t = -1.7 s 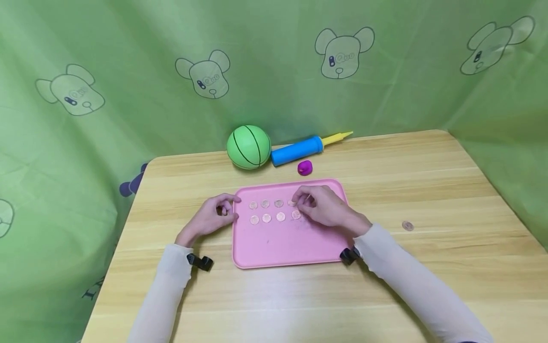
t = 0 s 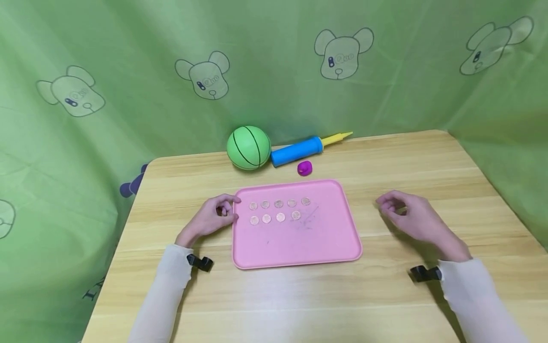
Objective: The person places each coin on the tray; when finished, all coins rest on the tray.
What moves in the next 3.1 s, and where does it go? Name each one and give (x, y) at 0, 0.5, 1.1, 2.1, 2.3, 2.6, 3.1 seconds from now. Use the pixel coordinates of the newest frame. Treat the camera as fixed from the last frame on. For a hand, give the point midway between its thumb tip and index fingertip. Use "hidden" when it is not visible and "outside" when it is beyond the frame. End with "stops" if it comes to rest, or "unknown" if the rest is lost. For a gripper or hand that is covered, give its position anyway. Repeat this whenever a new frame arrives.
small metal coin: hidden hidden hidden (389, 208) (379, 203) (362, 196) (334, 198)
right hand: (391, 207) (408, 214) (413, 218) (400, 205) (391, 200) (374, 193) (348, 195)

